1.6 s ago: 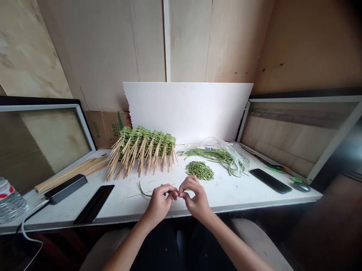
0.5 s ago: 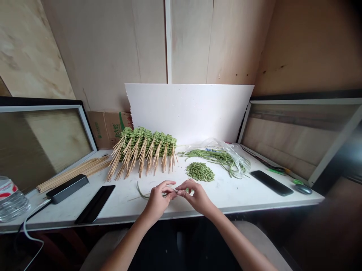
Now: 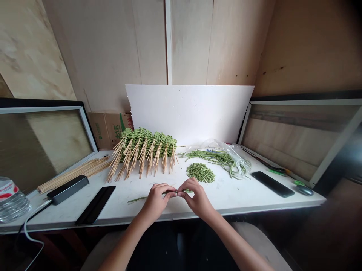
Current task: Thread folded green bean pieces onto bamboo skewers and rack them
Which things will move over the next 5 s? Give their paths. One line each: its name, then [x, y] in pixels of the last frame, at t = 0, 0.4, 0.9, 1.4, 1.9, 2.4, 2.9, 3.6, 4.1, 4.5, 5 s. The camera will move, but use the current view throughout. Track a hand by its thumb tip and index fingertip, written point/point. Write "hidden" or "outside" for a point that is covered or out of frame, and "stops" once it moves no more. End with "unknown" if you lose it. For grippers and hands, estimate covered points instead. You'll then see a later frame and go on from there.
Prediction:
long green bean: [165, 194] [166, 197] [166, 201] [174, 189] [172, 192] [166, 198] [168, 198] [163, 192] [170, 194] [166, 194] [169, 200]
left hand: [177, 193]/[178, 193] [176, 196]/[179, 205] [176, 198]/[181, 203] [175, 188]/[179, 186] [177, 193]/[178, 184] [173, 193]/[179, 197] [179, 196]/[180, 205] [174, 185]/[178, 183] [179, 192]/[180, 183] [176, 190]/[179, 190] [179, 196]/[181, 204]
right hand: [178, 191]/[177, 193] [178, 196]/[179, 199] [184, 187]/[182, 189] [190, 185]/[188, 185] [180, 189]/[179, 189] [180, 191]/[179, 195] [184, 191]/[183, 195] [191, 183]/[188, 183] [182, 187]/[180, 187] [179, 192]/[178, 187] [182, 192]/[182, 198]

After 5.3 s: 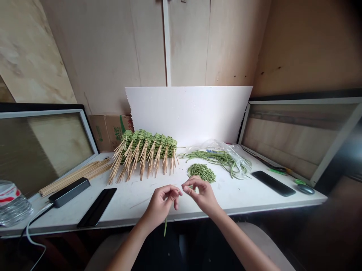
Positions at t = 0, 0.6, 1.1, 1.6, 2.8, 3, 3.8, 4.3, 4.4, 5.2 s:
long green bean: [167, 211] [166, 194] [171, 192] [169, 199] [168, 193] [171, 193] [173, 198] [165, 192] [165, 192] [175, 192]
left hand: [179, 190]/[182, 197] [175, 187]/[180, 189] [178, 192]/[180, 186] [179, 194]/[183, 199] [177, 190]/[180, 189] [180, 192]/[179, 187] [180, 194]/[182, 202] [174, 186]/[179, 188] [175, 186]/[179, 188] [178, 193]/[180, 192]
right hand: [183, 188]/[183, 188] [193, 181]/[190, 180] [184, 188]/[182, 188] [182, 191]/[182, 195] [190, 184]/[188, 184] [183, 189]/[180, 186] [184, 190]/[183, 197] [191, 181]/[187, 181] [191, 183]/[188, 183] [184, 187]/[182, 188]

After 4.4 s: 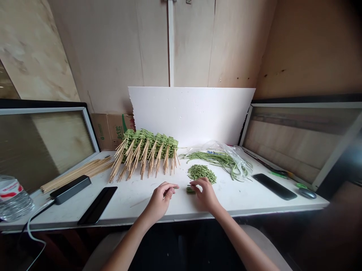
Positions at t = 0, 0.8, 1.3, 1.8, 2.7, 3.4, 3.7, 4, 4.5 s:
long green bean: [166, 192] [175, 193] [174, 194] [178, 199] [175, 189] [181, 195] [182, 198] hidden hidden
left hand: [176, 187]/[180, 188] [178, 193]/[181, 193] [182, 193]/[185, 195] [183, 196]/[181, 211] [175, 186]/[175, 186] [182, 193]/[183, 198] [184, 197]/[183, 206] [181, 192]/[183, 197] [172, 183]/[172, 187]
right hand: [192, 184]/[189, 184] [185, 187]/[183, 188] [185, 190]/[182, 191] [184, 197]/[186, 200] [189, 186]/[188, 187] [183, 191]/[184, 195] [183, 195]/[184, 199] [190, 182]/[190, 183] [207, 162]/[204, 166]

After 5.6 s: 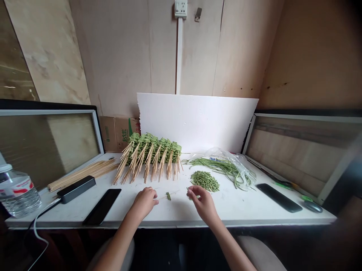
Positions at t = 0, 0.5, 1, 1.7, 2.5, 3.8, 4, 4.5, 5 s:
bamboo skewer with bean pieces: [165, 197] [173, 187] [178, 180] [182, 181] [183, 184] [183, 181] [186, 182] stops
left hand: [157, 201]/[156, 201] [165, 189]/[166, 192] [168, 186]/[168, 189] [170, 187]/[171, 190] [172, 189]/[174, 192] [171, 188]/[172, 189] [172, 189]/[173, 190] stops
right hand: [188, 189]/[187, 191] [202, 184]/[199, 185] [203, 173]/[199, 176] [203, 175]/[199, 176] [204, 177]/[199, 179] [206, 175]/[202, 174] [209, 174]/[207, 174] [208, 176]/[205, 174] [206, 177]/[205, 175]

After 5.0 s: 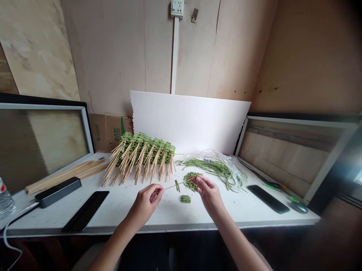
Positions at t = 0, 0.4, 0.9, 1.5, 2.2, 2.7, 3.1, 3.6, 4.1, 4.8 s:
short green bean piece: [196, 180] [196, 181] [195, 181] [184, 189] [179, 184] [179, 184] [181, 186] [181, 187] hidden hidden
short green bean piece: hidden hidden hidden hidden hidden [195, 181] [196, 181] [196, 182] [185, 188] [180, 185]
right hand: [197, 179]/[197, 176] [197, 180]/[197, 177] [198, 178]/[195, 177] [185, 186]/[182, 187] [185, 197]/[183, 198] [196, 178]/[193, 179] [198, 178]/[195, 178] [197, 178]/[194, 180] [188, 185]/[186, 188] [187, 195]/[185, 196]

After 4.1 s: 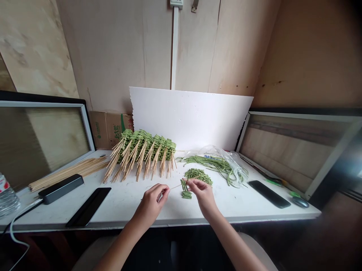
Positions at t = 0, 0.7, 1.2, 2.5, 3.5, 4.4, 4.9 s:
bamboo skewer with bean pieces: [178, 187] [174, 182] [173, 180] [175, 184] stops
short green bean piece: [187, 184] [181, 181] [180, 179] [182, 184] hidden hidden hidden
short green bean piece: hidden hidden [193, 179] [196, 179] [183, 179] stops
left hand: [167, 190]/[169, 193] [164, 187]/[165, 188] [163, 187]/[163, 187] [164, 189]/[166, 191] stops
right hand: [189, 181]/[187, 184] [189, 191]/[186, 192] [193, 179]/[191, 177] [197, 176]/[194, 176] [186, 192]/[184, 190] [200, 174]/[196, 176] [200, 173]/[196, 177]

